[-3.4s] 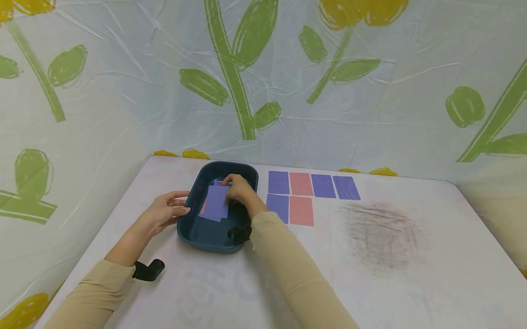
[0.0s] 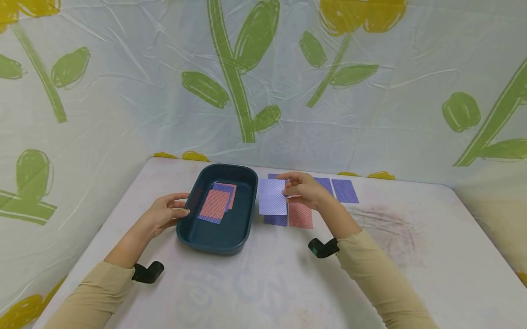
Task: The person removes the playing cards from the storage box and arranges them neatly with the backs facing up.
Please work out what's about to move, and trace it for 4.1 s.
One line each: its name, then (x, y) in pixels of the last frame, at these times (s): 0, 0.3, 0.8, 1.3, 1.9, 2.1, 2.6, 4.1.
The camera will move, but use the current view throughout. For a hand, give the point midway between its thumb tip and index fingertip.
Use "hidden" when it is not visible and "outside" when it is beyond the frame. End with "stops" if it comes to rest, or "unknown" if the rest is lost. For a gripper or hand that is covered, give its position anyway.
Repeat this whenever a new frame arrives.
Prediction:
blue-backed playing card: (273, 197) (282, 199) (300, 203) (316, 208) (325, 214) (326, 215) (326, 215) hidden
right hand: (288, 185) (299, 188) (316, 192) (331, 197) (339, 205) (338, 207) (337, 208) (276, 176)

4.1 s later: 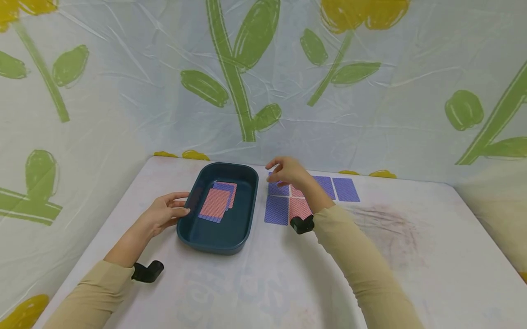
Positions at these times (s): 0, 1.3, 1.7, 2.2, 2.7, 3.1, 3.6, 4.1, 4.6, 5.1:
red-backed playing card: (216, 203) (216, 203) (214, 203) (213, 202) (213, 200) (214, 199) (212, 196) (214, 190) (223, 186) (239, 186)
right hand: (276, 175) (228, 186) (228, 198) (228, 198) (228, 191) (228, 188) (227, 183) (230, 179) (241, 174) (259, 174)

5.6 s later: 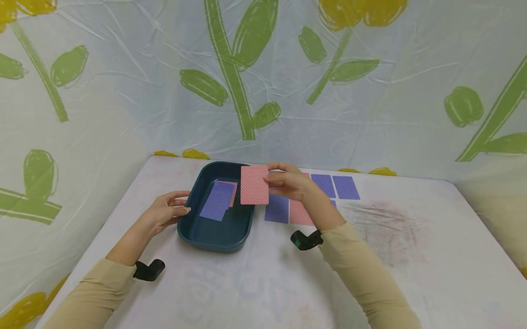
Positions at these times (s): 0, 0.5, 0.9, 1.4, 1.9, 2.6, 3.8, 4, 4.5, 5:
red-backed playing card: (254, 185) (275, 187) (297, 192) (326, 203) (340, 209) (352, 214) stops
right hand: (275, 173) (295, 176) (317, 181) (343, 190) (359, 197) (368, 204) (367, 207) (361, 201) (334, 183) (301, 174)

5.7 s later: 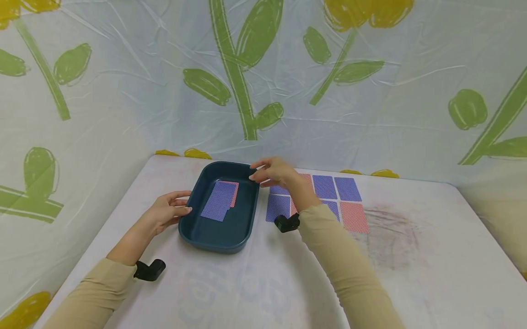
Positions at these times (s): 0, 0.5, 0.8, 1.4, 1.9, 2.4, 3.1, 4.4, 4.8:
blue-backed playing card: (217, 206) (217, 206) (217, 206) (217, 206) (217, 205) (216, 204) (215, 196) (215, 188) (221, 186)
right hand: (259, 173) (235, 177) (229, 181) (229, 194) (232, 203) (231, 200) (232, 189) (233, 177) (240, 176)

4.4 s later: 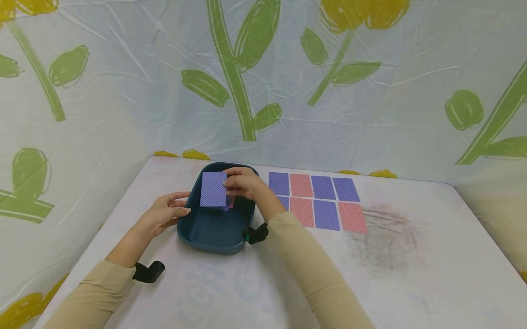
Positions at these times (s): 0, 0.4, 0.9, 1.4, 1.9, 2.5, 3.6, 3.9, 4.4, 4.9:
blue-backed playing card: (214, 189) (219, 187) (230, 190) (240, 197) (253, 208) (269, 223) (279, 245) stops
right hand: (232, 178) (238, 177) (250, 179) (260, 186) (272, 197) (286, 213) (295, 236) (294, 236) (293, 234) (289, 221)

